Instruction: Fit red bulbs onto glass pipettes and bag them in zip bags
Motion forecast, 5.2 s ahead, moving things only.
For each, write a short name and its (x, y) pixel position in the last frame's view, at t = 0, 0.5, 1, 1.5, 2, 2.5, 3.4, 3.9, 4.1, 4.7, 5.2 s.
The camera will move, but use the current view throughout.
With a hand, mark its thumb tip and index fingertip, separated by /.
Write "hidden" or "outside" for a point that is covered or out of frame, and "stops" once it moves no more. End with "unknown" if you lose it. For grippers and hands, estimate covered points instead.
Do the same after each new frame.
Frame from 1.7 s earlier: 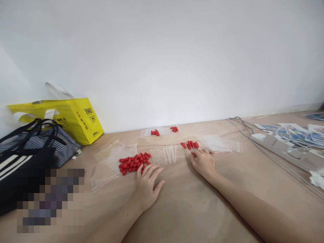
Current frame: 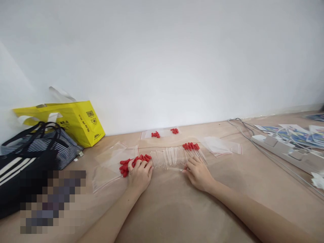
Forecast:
red rubber bulb: hidden hidden (164, 182) (168, 182) (165, 178) (162, 178) (164, 184) (162, 181) (164, 182) (163, 181) (173, 155)
clear glass pipette: (181, 171) (173, 184) (173, 187) (173, 186) (174, 177) (171, 178) (171, 183) (172, 179) (172, 181) (171, 180) (179, 161)
left hand: (151, 166)/(154, 164) (150, 164)/(151, 165) (162, 184)/(167, 181) (165, 183)/(170, 181) (163, 180)/(167, 177) (163, 179)/(165, 181) (166, 183)/(168, 188) (167, 185)/(168, 180) (167, 183)/(168, 184) (165, 181)/(167, 183) (160, 176)/(158, 164)
right hand: (184, 169)/(186, 170) (182, 182)/(180, 180) (179, 184)/(176, 185) (176, 185)/(175, 187) (181, 176)/(180, 179) (182, 180)/(172, 178) (180, 182)/(174, 185) (178, 179)/(174, 181) (178, 180)/(174, 182) (175, 180)/(172, 181) (185, 166)/(180, 163)

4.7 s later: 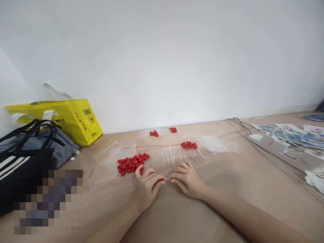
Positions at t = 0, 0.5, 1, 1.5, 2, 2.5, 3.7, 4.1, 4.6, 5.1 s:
red rubber bulb: (160, 180) (171, 154) (183, 152) (181, 147) stops
clear glass pipette: (169, 179) (178, 160) (187, 159) (184, 153) hidden hidden (184, 154) stops
left hand: (163, 180)/(164, 182) (158, 175)/(156, 163) (155, 174)/(157, 172) (148, 169)/(148, 166) (145, 159)/(145, 157) (149, 154)/(150, 156) (163, 177)/(165, 179) (161, 176)/(165, 175) (161, 177)/(166, 174) (162, 176)/(166, 176)
right hand: (173, 179)/(169, 179) (183, 164)/(178, 162) (189, 160)/(187, 159) (186, 152)/(185, 154) (183, 154)/(185, 156) (182, 153)/(184, 156) (177, 177)/(174, 174) (175, 173)/(174, 176) (175, 173)/(174, 175) (174, 178)/(168, 177)

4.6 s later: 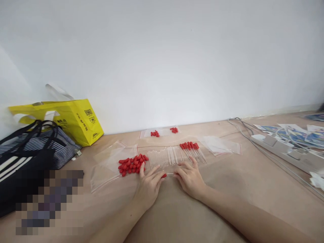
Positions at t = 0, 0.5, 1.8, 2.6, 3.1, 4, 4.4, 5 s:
red rubber bulb: (164, 175) (163, 177) (163, 180) (164, 181) (164, 182) (164, 181) (184, 144) (184, 145)
clear glass pipette: (171, 174) (168, 176) (170, 179) (170, 179) (170, 181) (171, 179) (189, 151) (188, 153)
left hand: (162, 177)/(167, 174) (163, 177)/(167, 177) (166, 181)/(169, 180) (165, 181)/(169, 178) (166, 182)/(170, 185) (165, 182)/(167, 180) (162, 179)/(163, 168) (160, 178)/(162, 175)
right hand: (176, 173)/(175, 176) (176, 179)/(169, 178) (175, 179)/(172, 177) (178, 180)/(173, 182) (177, 182)/(174, 187) (177, 180)/(173, 179) (191, 153)/(189, 150) (186, 153)/(186, 154)

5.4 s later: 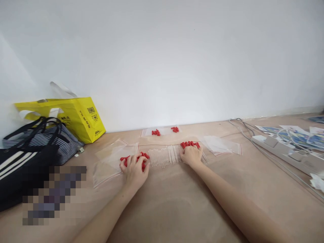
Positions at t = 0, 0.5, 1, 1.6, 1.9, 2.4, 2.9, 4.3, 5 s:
red rubber bulb: hidden hidden hidden (148, 154) (162, 177) (164, 174) (166, 174) (167, 180) (167, 176)
clear glass pipette: hidden (180, 154) (176, 174) (176, 173) (177, 172) (174, 173) (174, 175) (172, 179) (173, 176)
left hand: (147, 163)/(146, 162) (147, 155)/(146, 156) (145, 154)/(146, 155) (147, 156)/(147, 157) (158, 180)/(160, 176) (163, 173)/(166, 175) (163, 173)/(167, 173) (167, 179)/(170, 183) (165, 176)/(168, 176)
right hand: (183, 152)/(185, 154) (183, 151)/(184, 153) (182, 175)/(185, 177) (183, 173)/(184, 175) (183, 173)/(182, 171) (179, 172)/(179, 174) (179, 173)/(181, 174) (177, 179)/(176, 184) (177, 177)/(175, 176)

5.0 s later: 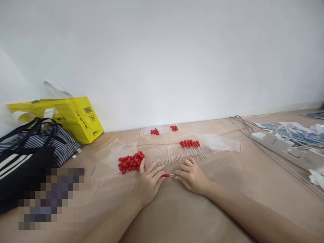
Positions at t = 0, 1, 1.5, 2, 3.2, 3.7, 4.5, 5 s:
red rubber bulb: (166, 175) (166, 178) (165, 177) (185, 140) (182, 142) stops
clear glass pipette: (173, 175) (171, 178) (172, 176) (190, 148) hidden (187, 150) stops
left hand: (165, 176)/(167, 176) (168, 177)/(167, 181) (165, 176)/(166, 180) (157, 171)/(158, 163) (145, 165)/(142, 161) (141, 162)/(139, 164) (165, 178)/(169, 174) (164, 177)/(170, 173)
right hand: (176, 176)/(175, 176) (172, 178)/(174, 183) (179, 175)/(179, 176) (192, 150)/(190, 148) (186, 152)/(186, 153) (183, 171)/(183, 170) (176, 175)/(173, 176) (177, 173)/(177, 175)

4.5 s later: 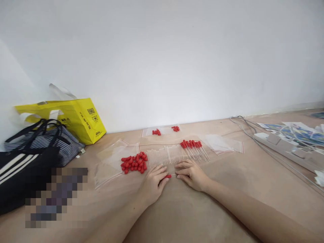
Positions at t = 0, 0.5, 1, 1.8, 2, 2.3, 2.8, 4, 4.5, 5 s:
red rubber bulb: (168, 176) (168, 176) (169, 176) (165, 172) (165, 171) (165, 174) (167, 179) (164, 177) (184, 141) (183, 143)
clear glass pipette: (175, 175) (175, 171) (178, 163) (172, 169) (172, 170) (172, 174) (172, 178) (173, 175) (188, 148) hidden
left hand: (167, 178)/(171, 174) (166, 177)/(172, 173) (168, 178)/(172, 175) (164, 173)/(168, 171) (164, 174)/(168, 171) (166, 175)/(168, 176) (168, 179)/(170, 182) (168, 178)/(167, 176) (160, 172)/(161, 169) (156, 169)/(156, 166)
right hand: (178, 175)/(175, 177) (179, 173)/(179, 175) (177, 168)/(177, 164) (180, 171)/(175, 171) (179, 172)/(174, 173) (180, 175)/(173, 175) (179, 178)/(174, 181) (177, 173)/(177, 175) (189, 147)/(188, 148) (184, 150)/(185, 153)

